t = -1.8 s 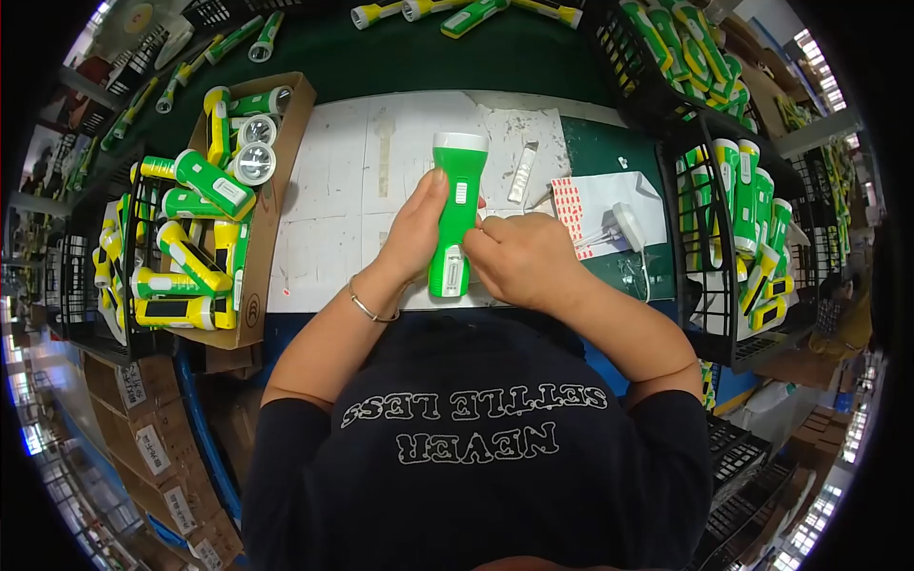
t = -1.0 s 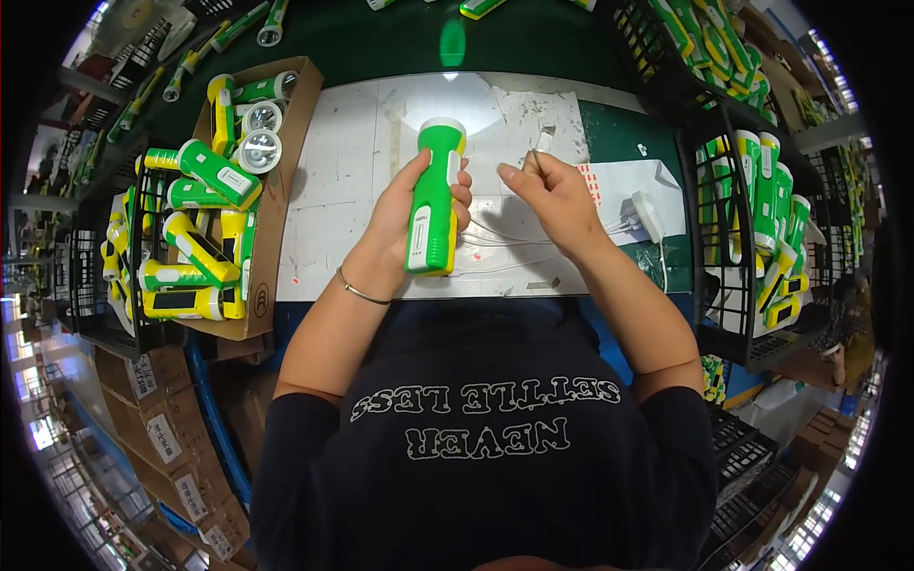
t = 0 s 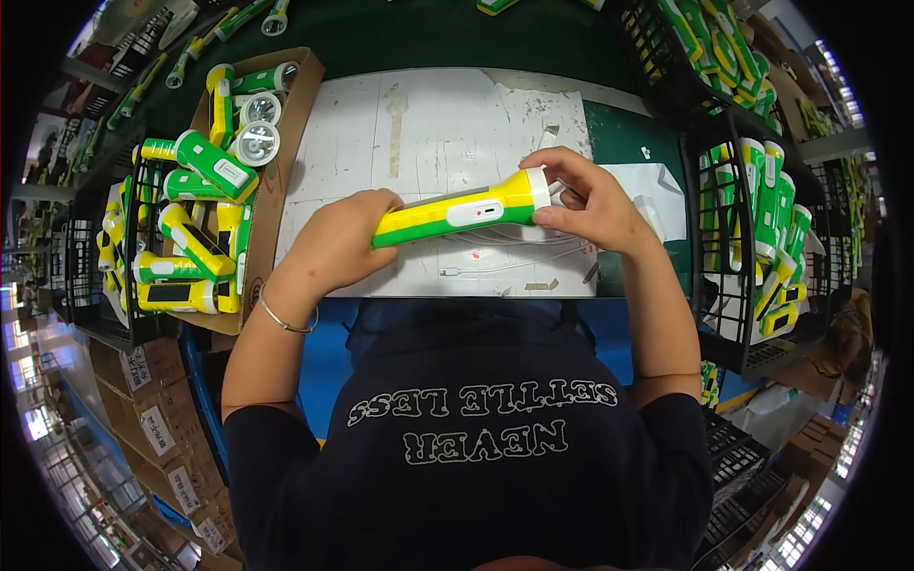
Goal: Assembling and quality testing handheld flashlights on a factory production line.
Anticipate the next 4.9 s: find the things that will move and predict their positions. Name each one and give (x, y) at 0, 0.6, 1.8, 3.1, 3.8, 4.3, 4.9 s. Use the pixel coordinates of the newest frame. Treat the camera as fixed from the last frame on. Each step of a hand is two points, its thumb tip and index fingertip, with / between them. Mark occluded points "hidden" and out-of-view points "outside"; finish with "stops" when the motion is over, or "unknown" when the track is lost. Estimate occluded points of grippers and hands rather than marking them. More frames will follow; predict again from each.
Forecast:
green and yellow flashlight: (464, 211) (433, 211) (453, 189) (491, 223) (484, 241) (484, 255) (487, 240)
white charging cable: (521, 244) (486, 228) (513, 230) (560, 247) stops
left hand: (393, 244)/(395, 215) (432, 260)/(425, 211) (448, 224)/(430, 173) (479, 267)/(471, 216) (502, 282)/(505, 252) (501, 284)/(521, 264) (501, 288)/(506, 245)
right hand: (534, 222)/(524, 169) (481, 245)/(473, 201) (484, 202)/(485, 201) (531, 166)/(518, 170) (533, 168)/(517, 170) (528, 181)/(509, 185) (505, 227)/(500, 184)

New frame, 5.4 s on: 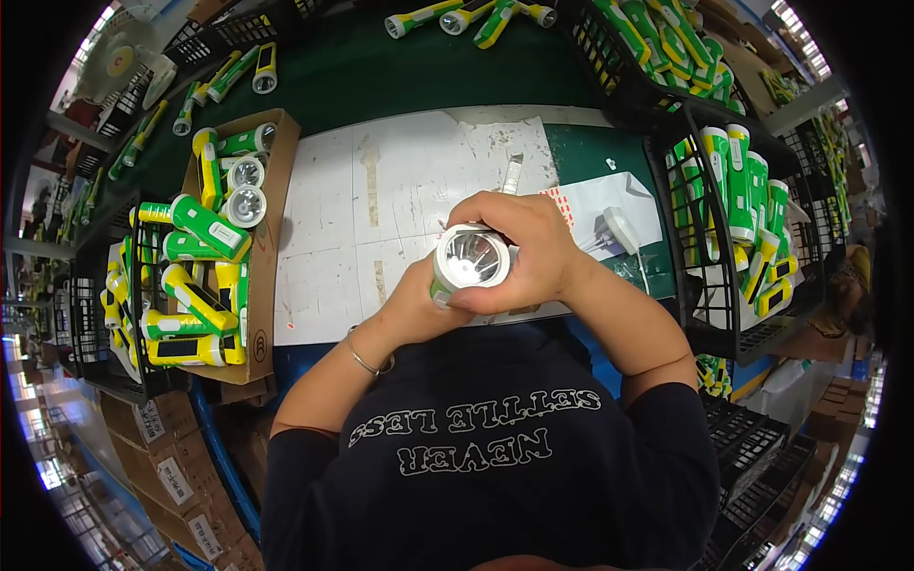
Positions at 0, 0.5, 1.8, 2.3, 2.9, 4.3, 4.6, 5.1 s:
green and yellow flashlight: (463, 268) (458, 268) (456, 286) (443, 284) (441, 265) hidden hidden hidden
green and yellow flashlight: (494, 24) (494, 24) (494, 24) (494, 24) (494, 24) (494, 24) (513, 22) (437, 164)
left hand: (487, 305)/(486, 250) (491, 308)/(485, 269) (480, 314)/(480, 302) (432, 239)/(492, 272) (430, 222)/(465, 234) (422, 199)/(445, 184) (404, 205)/(419, 190) (404, 133)/(448, 127)
right hand: (458, 297)/(457, 230) (465, 298)/(445, 225) (467, 225)/(463, 220) (465, 181)/(470, 229) (513, 209)/(493, 227) (556, 54)/(557, 29) (492, 59)/(501, 44) (503, 259)/(480, 214)

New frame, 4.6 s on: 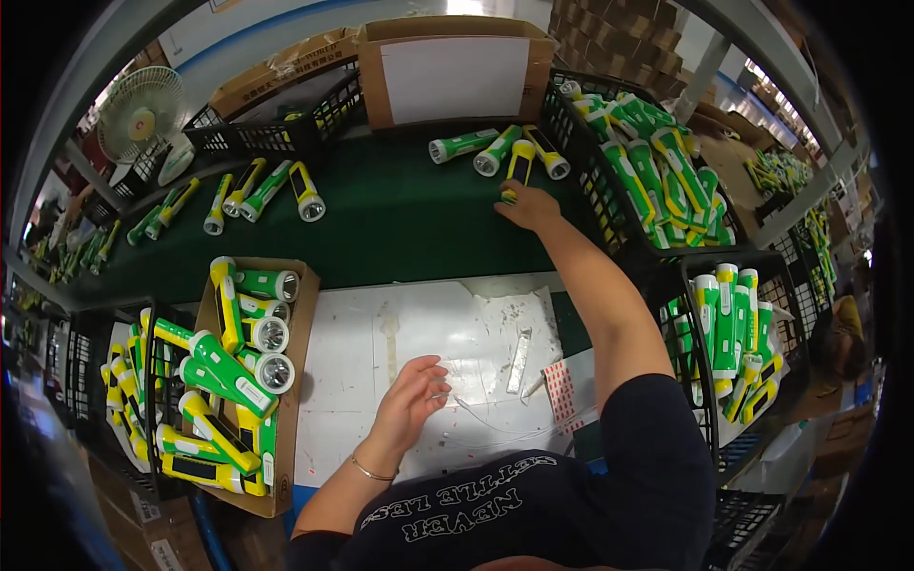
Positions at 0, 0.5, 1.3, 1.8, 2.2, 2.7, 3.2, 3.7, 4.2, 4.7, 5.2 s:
green and yellow flashlight: (518, 167) (455, 353) (457, 403) (458, 412) (457, 416) (461, 420) (459, 431) (431, 419) (446, 402) (453, 393) (464, 456)
thin metal pin tool: hidden hidden (506, 414) (483, 425) (479, 430) (478, 414) (478, 401) (477, 388) (498, 386) (495, 385) hidden
left hand: (420, 376)/(432, 359) (423, 316)/(463, 308) (445, 368)/(466, 370) (444, 383)/(464, 381) (447, 386)/(465, 373) (479, 424)/(468, 387) (416, 463)/(417, 425) (447, 439)/(428, 389) (454, 425)/(432, 372) (453, 410)/(433, 364) (455, 426)/(494, 429)
right hand: (498, 209)/(506, 190) (511, 437)/(490, 394) (513, 421)/(508, 426) (477, 466)/(491, 464) (454, 444)/(490, 442) (492, 405)/(495, 363) (509, 441)/(494, 381) (463, 398)/(473, 388) (473, 411)/(480, 410) (473, 408)/(483, 406) (482, 388)/(485, 394)

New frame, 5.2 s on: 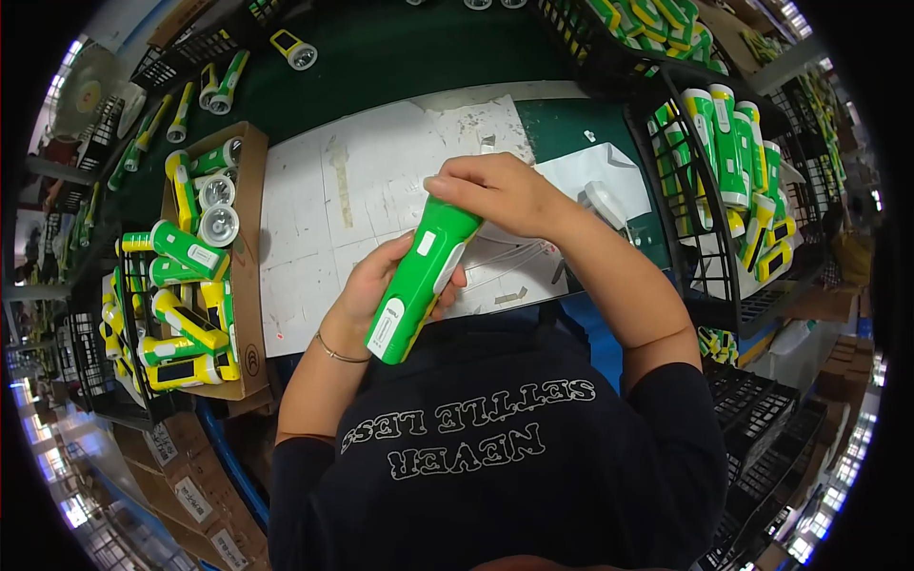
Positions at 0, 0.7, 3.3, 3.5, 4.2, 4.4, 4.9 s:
green and yellow flashlight: hidden hidden outside outside (414, 232) (416, 241) (410, 217)
left hand: (411, 241)/(462, 246) (441, 293)/(456, 269) (370, 180)/(396, 166) (372, 175)/(392, 158) (399, 194)/(429, 199) (406, 199)/(436, 207) (395, 185)/(414, 187)
right hand: (434, 188)/(448, 206) (429, 190)/(443, 216) (487, 22)/outside (492, 24)/(476, 7) (649, 467)/(669, 511) (670, 564)/(621, 546) (452, 240)/(457, 231)

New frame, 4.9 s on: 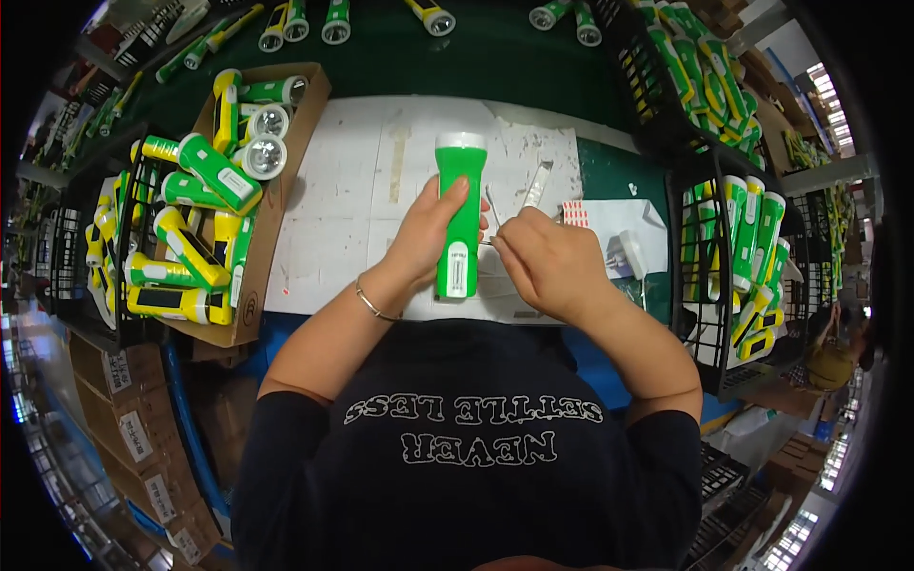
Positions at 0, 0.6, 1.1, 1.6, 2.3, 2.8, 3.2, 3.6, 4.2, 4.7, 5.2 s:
green and yellow flashlight: (458, 216) (446, 209) (470, 225) (459, 236) (456, 209) (467, 208) (444, 184) (639, 160) (752, 234) (758, 259) hidden
white charging cable: (497, 220) (497, 220) (497, 220) (497, 220) (515, 256) (525, 260) (512, 268) stops
thin metal pin tool: (486, 243) hidden hidden hidden (512, 214) (517, 207) hidden hidden hidden hidden hidden
left hand: (459, 181)/(472, 189) (434, 170)/(456, 173) (479, 243)/(470, 213) (405, 275)/(407, 238) (467, 242)/(443, 203) (465, 240)/(446, 199) (460, 218)/(436, 189) (469, 195)/(473, 158) (479, 210)/(484, 186) (465, 209)/(468, 185) (490, 206)/(493, 185)
right hand: (504, 249)/(511, 242) (455, 301)/(489, 293) (504, 223)/(511, 198) (520, 265)/(514, 192) (488, 225)/(492, 222) (491, 232)/(496, 233) (493, 242)/(502, 239) (621, 240)/(616, 221) (734, 256)/(776, 244) (737, 288)/(776, 281) (775, 255)/(787, 248)

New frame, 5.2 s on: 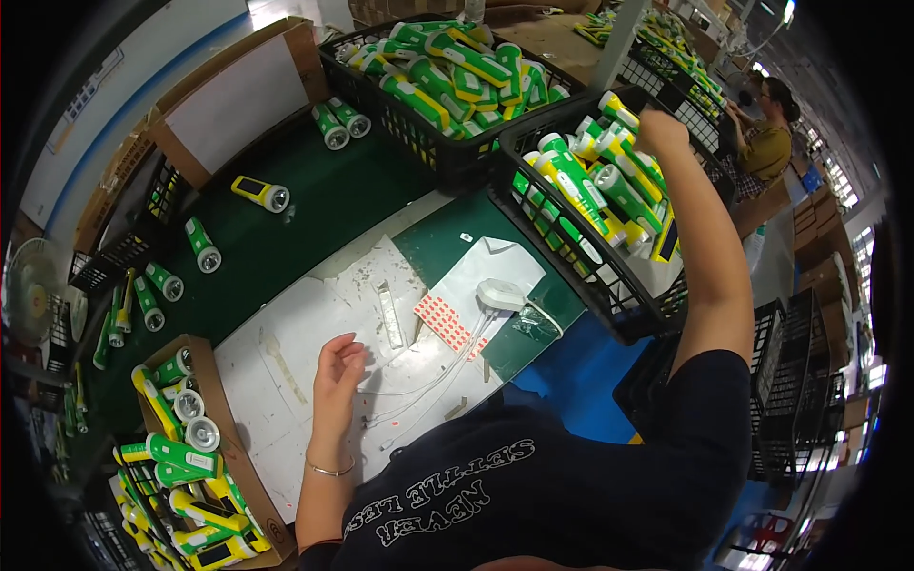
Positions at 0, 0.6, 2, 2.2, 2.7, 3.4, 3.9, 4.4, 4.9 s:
green and yellow flashlight: (330, 126) (336, 126) (357, 384) (353, 375) (335, 385) (358, 376) (354, 396) (336, 380) (346, 371)
white charging cable: (421, 385) (421, 385) (421, 385) (421, 385) (421, 385) (421, 385) (421, 385) (396, 370) (412, 379)
thin metal pin tool: hidden hidden (378, 372) (370, 391) (418, 465) hidden hidden hidden (372, 344)
left hand: (358, 361)/(351, 339) (327, 368)/(325, 352) (325, 362)/(346, 358) (327, 358)/(339, 352) (288, 371)/(309, 358) (368, 400)/(340, 374) (353, 441)/(333, 416) (355, 409)/(326, 385) (362, 404)/(322, 378)
right hand: (631, 152)/(636, 133) (337, 164)/(333, 135) (386, 377)/(392, 373) (380, 397)/(380, 389) (422, 460)/(430, 445) (363, 382)/(351, 340) (375, 392)/(340, 350) (359, 369)/(363, 359) (368, 374)/(370, 370)

